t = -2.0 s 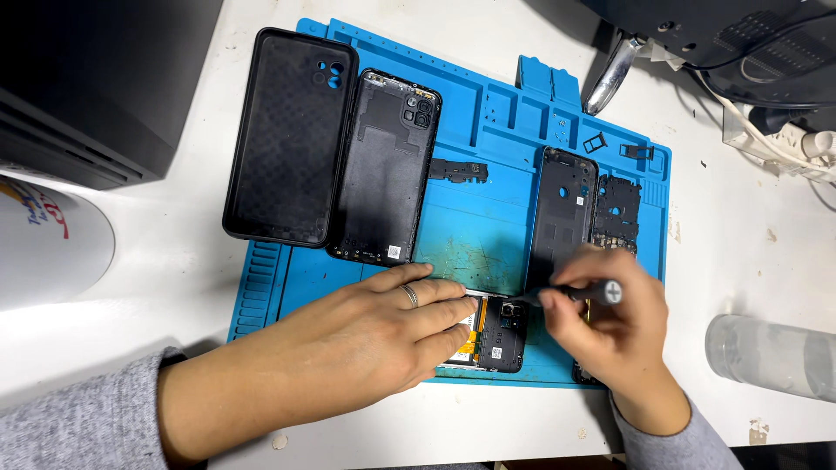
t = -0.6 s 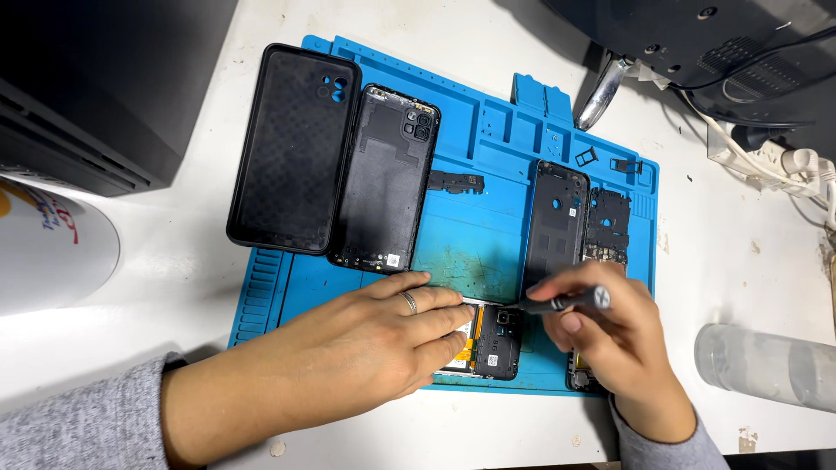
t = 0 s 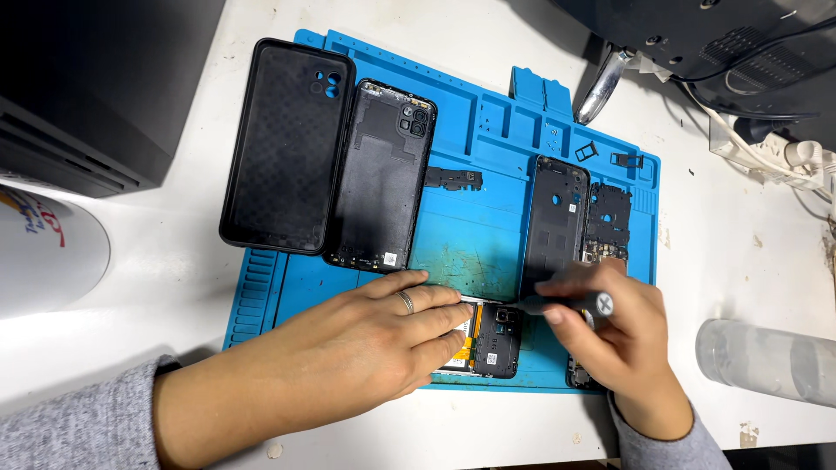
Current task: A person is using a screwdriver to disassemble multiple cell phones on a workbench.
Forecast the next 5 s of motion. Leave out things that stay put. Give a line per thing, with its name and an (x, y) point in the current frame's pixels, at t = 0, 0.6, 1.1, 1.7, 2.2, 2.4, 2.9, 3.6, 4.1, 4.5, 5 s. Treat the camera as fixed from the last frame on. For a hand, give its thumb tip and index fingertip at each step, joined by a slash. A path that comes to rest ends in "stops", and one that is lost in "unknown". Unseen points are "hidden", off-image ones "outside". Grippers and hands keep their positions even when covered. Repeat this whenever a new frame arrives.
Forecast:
dark gray precision screwdriver: (562, 305) (558, 309) (561, 312) (560, 308) (573, 289) (570, 285) (576, 294) (599, 290) (585, 291) stops
right hand: (552, 309)/(555, 298) (541, 311)/(560, 308) (545, 317)/(539, 301) (548, 315)/(526, 299) (541, 287)/(541, 265) (567, 293)/(541, 286) (568, 279)/(604, 316) (594, 294)/(582, 291) (576, 296)/(577, 303) stops

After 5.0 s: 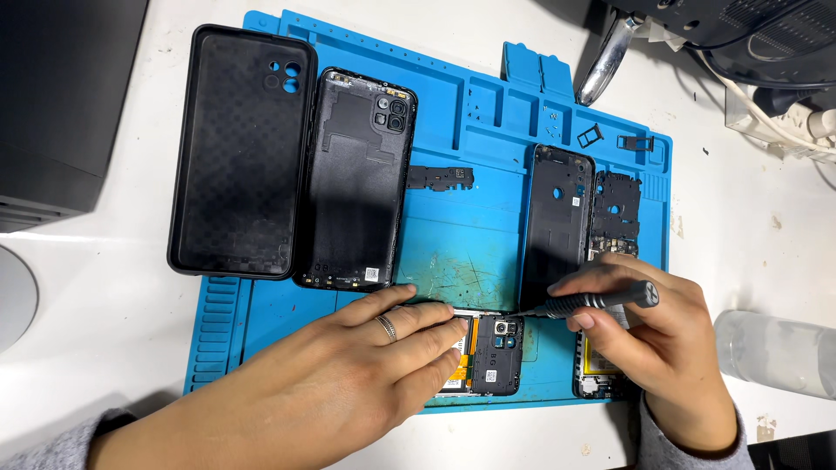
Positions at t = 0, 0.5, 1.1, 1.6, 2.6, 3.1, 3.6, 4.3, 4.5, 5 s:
dark gray precision screwdriver: (588, 303) (589, 330) (577, 304) (579, 320) (578, 309) (578, 322) (585, 324) (583, 318) (584, 327) (584, 313)
right hand: (578, 311)/(577, 310) (569, 340)/(566, 316) (569, 309)/(585, 289) (565, 320)/(591, 315) (578, 314)/(554, 304) (542, 322)/(551, 317) (547, 326)/(567, 315) (551, 317)/(556, 309) (579, 334)/(562, 317) (562, 284)/(611, 340)

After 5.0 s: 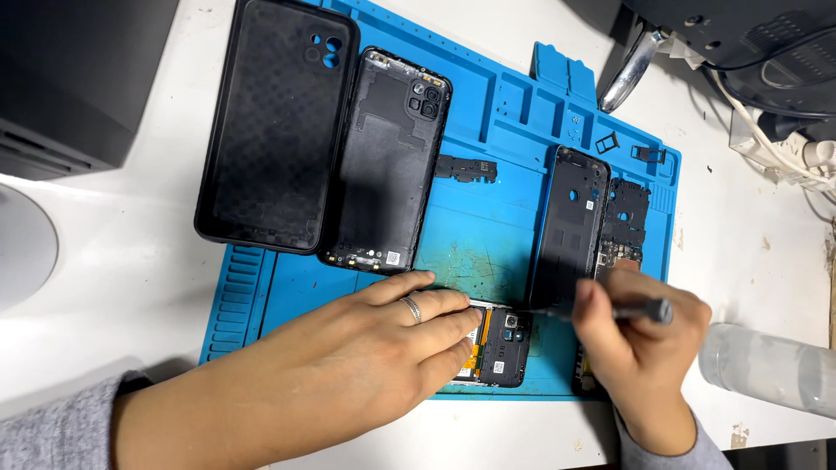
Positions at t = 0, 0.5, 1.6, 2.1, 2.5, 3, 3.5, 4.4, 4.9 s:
dark gray precision screwdriver: (604, 311) (597, 315) (608, 327) (601, 331) (605, 326) (607, 339) (607, 319) (634, 315) (640, 370)
left hand: (429, 363)/(465, 345) (432, 367)/(463, 347) (432, 367)/(466, 351) (431, 368)/(464, 352) (432, 368)/(466, 351) (432, 364)/(464, 353) (431, 367)/(467, 350) (462, 370)/(481, 349) (459, 381)/(478, 352)
right hand: (585, 281)/(627, 338) (584, 329)/(554, 312) (585, 323)/(607, 331) (589, 339)/(566, 312) (573, 306)/(616, 340) (596, 343)/(568, 319) (585, 290)/(613, 333) (622, 325)/(627, 318) (617, 384)/(607, 358)

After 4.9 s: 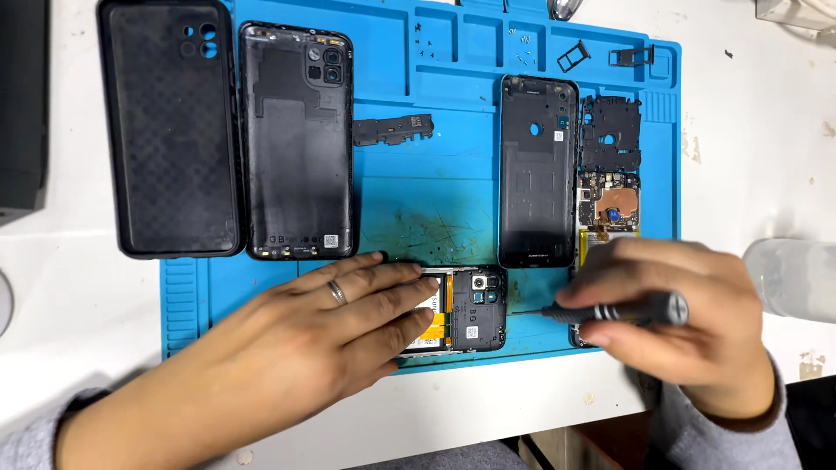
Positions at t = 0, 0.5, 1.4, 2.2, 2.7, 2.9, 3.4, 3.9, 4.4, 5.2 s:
dark gray precision screwdriver: (610, 311) (607, 315) (586, 288) (570, 310) (566, 298) (556, 314) (565, 302) (565, 302) (563, 294) (579, 301)
left hand: (405, 350)/(425, 317) (404, 357)/(423, 321) (398, 342)/(416, 311) (394, 334)/(412, 318) (387, 350)/(409, 328) (385, 350)/(410, 328) (387, 352)/(412, 327) (392, 344)/(414, 323) (392, 336)/(413, 323) (394, 338)/(415, 323)
right hand: (582, 330)/(575, 303) (587, 325)/(579, 297) (574, 303)/(569, 277) (557, 313)/(533, 299) (518, 311)/(524, 302) (541, 325)/(520, 297) (520, 312)/(517, 303) (540, 317)/(528, 297) (561, 300)/(546, 273) (554, 302)/(561, 292)

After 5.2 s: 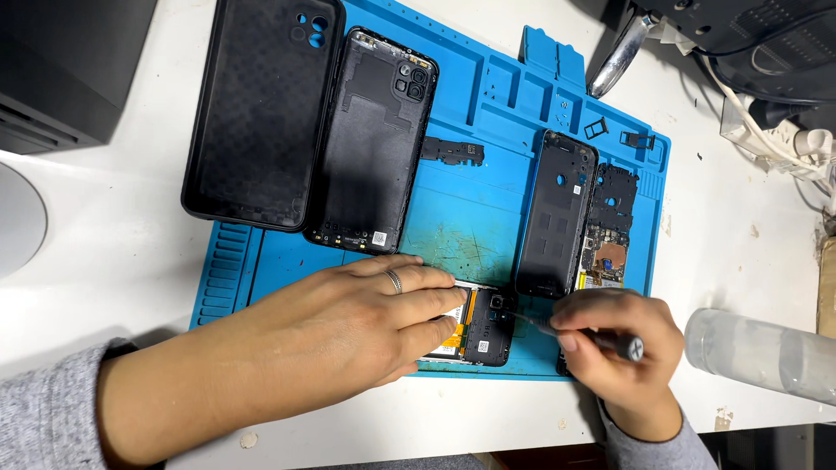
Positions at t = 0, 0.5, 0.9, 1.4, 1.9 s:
dark gray precision screwdriver: (583, 334) (585, 337) (590, 311) (590, 324) (590, 326)
right hand: (563, 332)/(566, 325) (567, 334)/(580, 322) (561, 301)/(565, 292) (565, 317)/(573, 321) (588, 337)/(553, 313)

